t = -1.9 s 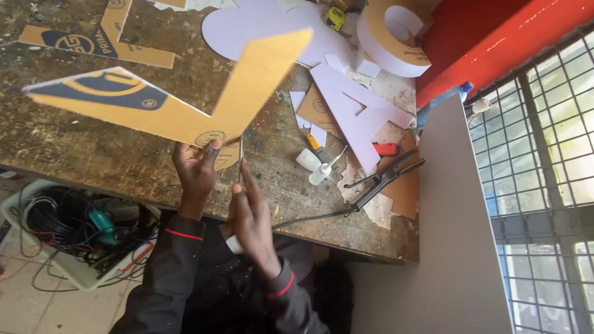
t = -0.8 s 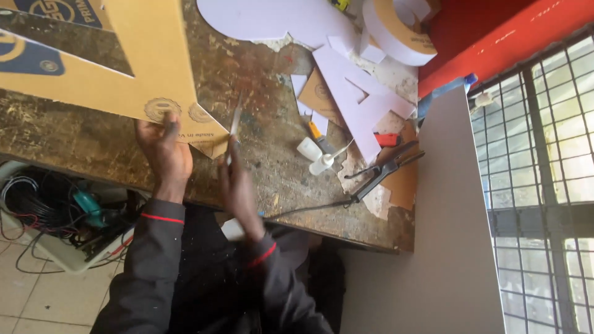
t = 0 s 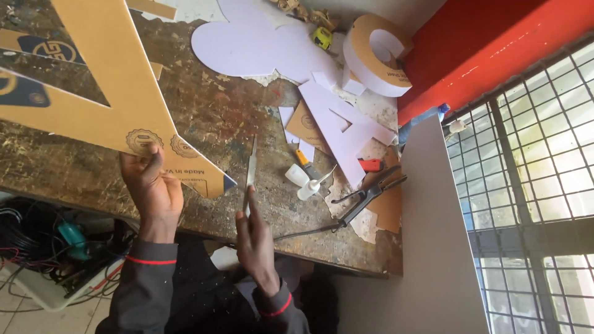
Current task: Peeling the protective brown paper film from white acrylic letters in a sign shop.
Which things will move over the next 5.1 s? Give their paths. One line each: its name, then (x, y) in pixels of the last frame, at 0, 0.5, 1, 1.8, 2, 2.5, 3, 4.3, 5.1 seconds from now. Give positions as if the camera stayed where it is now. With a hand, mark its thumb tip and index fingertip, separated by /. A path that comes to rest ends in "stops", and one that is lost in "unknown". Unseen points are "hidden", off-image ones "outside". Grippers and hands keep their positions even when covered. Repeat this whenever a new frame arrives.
Y-shaped acrylic letter with brown paper film: (141, 125) (151, 132) (122, 133) (168, 147) (141, 157) (184, 139) (190, 144) (198, 140) (249, 140)
flat metal file: (251, 172) (227, 176) (240, 188) (266, 143) (271, 128) (299, 136) (321, 132) (312, 152) (318, 114)
left hand: (162, 146)/(143, 135) (174, 149)/(144, 135) (146, 153)/(123, 146) (200, 190)/(205, 172) (233, 173)/(261, 153) (247, 147)/(282, 139) (263, 140)/(285, 137) (290, 162)/(302, 163) (251, 140)/(258, 138)
right hand: (240, 215)/(253, 186) (220, 224)/(227, 194) (240, 215)/(241, 195) (257, 176)/(255, 188) (255, 181)/(250, 170) (270, 196)/(297, 163) (283, 190)/(314, 159) (277, 211)/(308, 180) (288, 164)/(318, 135)

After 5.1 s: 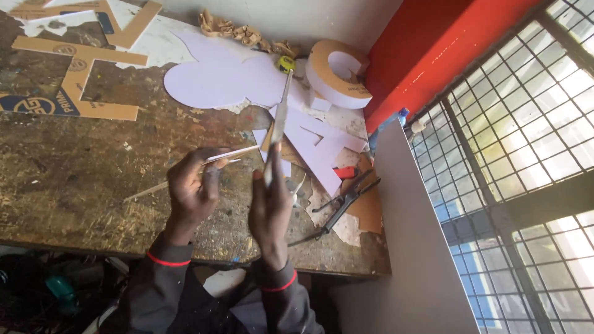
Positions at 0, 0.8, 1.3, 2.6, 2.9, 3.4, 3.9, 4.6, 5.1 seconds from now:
Y-shaped acrylic letter with brown paper film: (221, 158) (194, 141) (195, 137) (194, 137) (191, 135) (196, 139) (193, 138) (199, 146) (198, 152)
flat metal file: (278, 128) (222, 110) (218, 99) (213, 122) (213, 127) (220, 143) (218, 132) (212, 121) (209, 147)
left hand: (223, 158)/(228, 156) (184, 126)/(181, 120) (182, 116)/(181, 107) (177, 104)/(179, 92) (175, 103)/(177, 96) (192, 120)/(186, 112) (204, 128)/(191, 115) (187, 124)/(177, 118) (186, 124)/(185, 121)
right hand: (259, 175)/(281, 145) (199, 180)/(220, 145) (209, 142)/(221, 113) (210, 156)/(217, 130) (212, 154)/(218, 131) (217, 184)/(222, 155) (211, 169)/(221, 142) (212, 151)/(217, 131) (206, 171)/(214, 148)

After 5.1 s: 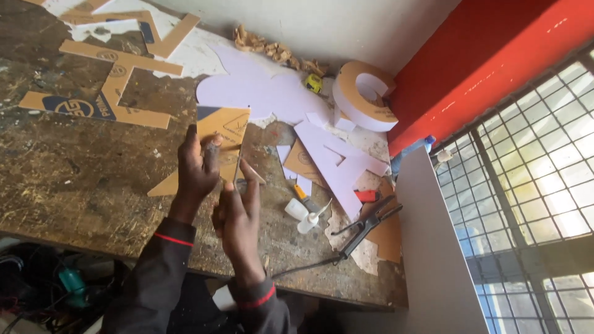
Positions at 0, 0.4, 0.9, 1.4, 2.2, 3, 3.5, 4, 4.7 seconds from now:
Y-shaped acrylic letter with brown paper film: (226, 165) (225, 157) (226, 153) (223, 148) (206, 148) (215, 146) (215, 138) (210, 127) (212, 130)
flat metal file: (239, 162) (240, 158) (257, 139) (261, 158) (268, 171) (251, 157) (254, 167) (265, 159) (266, 162)
left hand: (218, 137)/(216, 134) (213, 133)/(215, 128) (215, 122)/(214, 122) (214, 117)/(213, 116) (222, 149)/(210, 134) (225, 146)/(206, 142) (225, 136)/(208, 135) (225, 127)/(205, 120) (231, 134)/(202, 130)
right hand: (234, 187)/(242, 163) (226, 196)/(237, 172) (239, 169)/(250, 150) (250, 172)/(260, 155) (250, 195)/(266, 175) (237, 190)/(251, 164) (237, 201)/(252, 176) (255, 174)/(266, 158) (256, 176)/(266, 162)

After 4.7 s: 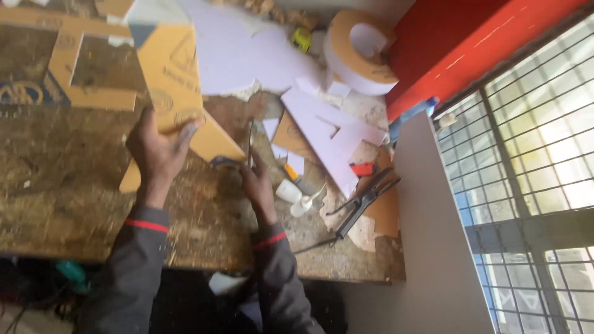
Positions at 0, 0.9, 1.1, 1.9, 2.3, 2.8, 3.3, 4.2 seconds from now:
Y-shaped acrylic letter with brown paper film: (181, 119) (194, 138) (186, 142) (120, 125) (119, 131) (79, 142) (89, 135) (208, 118)
flat metal file: (250, 147) (256, 164) (252, 164) (236, 173) (247, 170) (244, 182) (255, 168) (250, 184)
left hand: (204, 122)/(169, 120) (190, 182)/(171, 187) (228, 200)/(198, 178) (194, 174)/(191, 166) (198, 174)/(193, 164) (186, 167)/(169, 152) (195, 169)/(183, 154) (194, 173)/(192, 174)
right hand: (240, 164)/(250, 146) (238, 189)/(236, 182) (233, 190)/(232, 184) (228, 215)/(232, 182) (241, 202)/(247, 177) (236, 215)/(242, 182) (250, 205)/(257, 178) (238, 220)/(256, 190)

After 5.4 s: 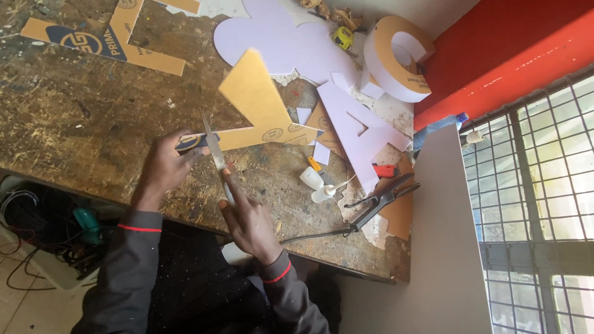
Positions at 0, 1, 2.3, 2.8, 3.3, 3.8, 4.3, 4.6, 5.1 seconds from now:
Y-shaped acrylic letter with brown paper film: (269, 130) (279, 124) (261, 132) (261, 143) (276, 144) (269, 137) (287, 146) (299, 145) (296, 141)
flat metal file: (216, 153) (304, 84) (269, 145) (287, 113) (299, 123) (288, 128) (326, 109) (329, 114) (333, 102)
left hand: (201, 152)/(204, 139) (254, 100)/(260, 79) (245, 117)/(238, 97) (242, 133)/(234, 111) (255, 130)/(250, 108) (264, 124)/(253, 114) (285, 131)/(275, 124) (296, 130)/(287, 126) (294, 124)/(289, 113)
right hand: (224, 204)/(225, 170) (288, 128)/(302, 92) (249, 194)/(261, 163) (272, 161)/(281, 129) (291, 179)/(293, 141) (266, 194)/(283, 158) (307, 162)/(319, 129) (320, 170)/(330, 137) (315, 158)/(325, 124)

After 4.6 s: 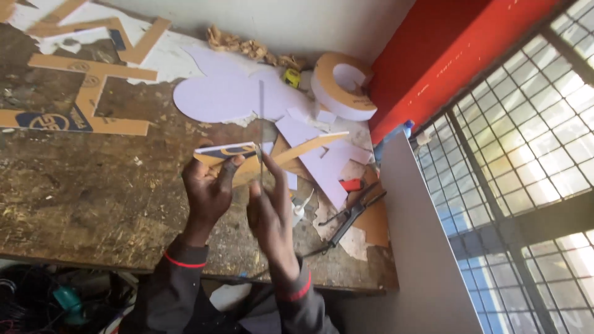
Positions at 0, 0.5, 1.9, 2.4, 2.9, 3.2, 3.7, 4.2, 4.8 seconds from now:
Y-shaped acrylic letter with brown paper film: (245, 170) (242, 167) (211, 179) (210, 178) (207, 186) (206, 193) (202, 188) (211, 192) (181, 231)
flat metal file: (261, 137) (256, 125) (245, 145) (237, 145) (245, 137) (252, 145) (240, 153) (237, 182) (357, 208)
left hand: (240, 157)/(231, 156) (237, 152)/(229, 144) (216, 171)/(222, 157) (225, 172)/(223, 151) (222, 167)/(218, 148) (222, 175)/(223, 155) (215, 170)/(221, 154) (216, 177)/(222, 166) (203, 266)/(237, 227)
right hand: (262, 186)/(268, 157) (254, 176)/(259, 146) (238, 210)/(245, 179) (220, 186)/(234, 155) (230, 172)/(246, 147) (242, 186)/(252, 159) (240, 191)/(245, 166) (238, 211)/(238, 190) (351, 231)/(360, 219)

